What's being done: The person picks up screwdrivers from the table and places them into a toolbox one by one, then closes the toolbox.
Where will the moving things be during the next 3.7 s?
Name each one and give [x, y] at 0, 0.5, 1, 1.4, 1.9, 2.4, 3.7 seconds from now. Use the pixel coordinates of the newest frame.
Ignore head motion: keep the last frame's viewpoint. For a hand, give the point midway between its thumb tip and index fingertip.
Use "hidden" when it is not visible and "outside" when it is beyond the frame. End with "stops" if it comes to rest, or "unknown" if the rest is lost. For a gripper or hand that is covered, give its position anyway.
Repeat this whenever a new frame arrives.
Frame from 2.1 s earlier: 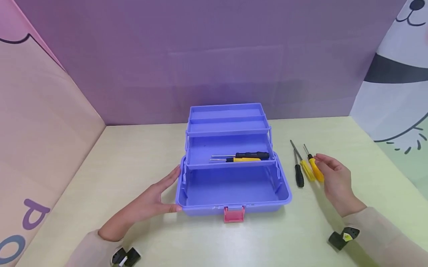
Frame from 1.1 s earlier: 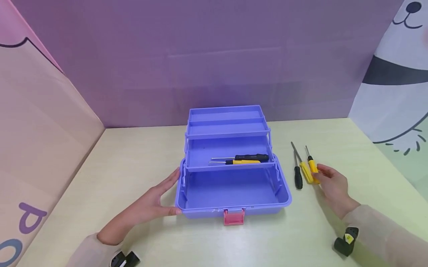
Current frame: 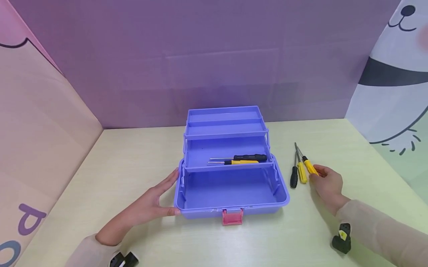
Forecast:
yellow screwdriver with black collar: [308, 163] [307, 156] [301, 156] [298, 156] [292, 153] [285, 155] [261, 156]
right hand: [303, 170] [304, 163] [299, 162] [297, 162] [295, 159] [286, 160] [264, 157]

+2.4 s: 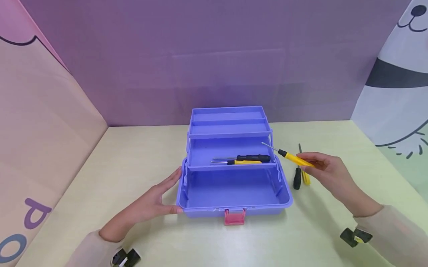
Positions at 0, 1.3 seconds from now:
yellow screwdriver with black collar: [289, 156] [265, 156]
right hand: [290, 161] [268, 158]

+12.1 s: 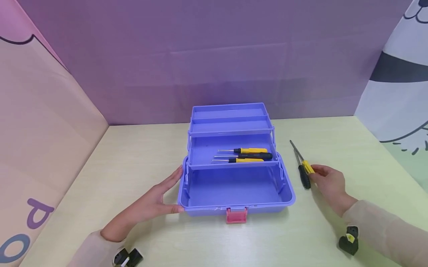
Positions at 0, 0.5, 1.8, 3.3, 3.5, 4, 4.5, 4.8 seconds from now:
all-yellow-handled screwdriver: [304, 161] [305, 161] [308, 159] [298, 152] [297, 151] [299, 147] [288, 148] [280, 151]
right hand: [301, 170] [303, 168] [304, 165] [298, 159] [297, 158] [297, 155] [290, 156] [284, 157]

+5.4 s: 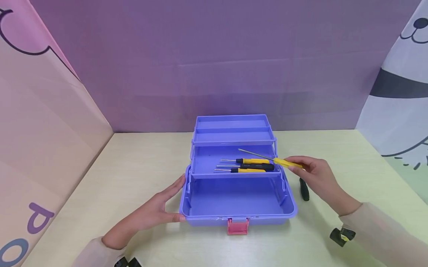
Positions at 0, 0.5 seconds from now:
all-yellow-handled screwdriver: [274, 160] [264, 158]
right hand: [279, 163] [271, 160]

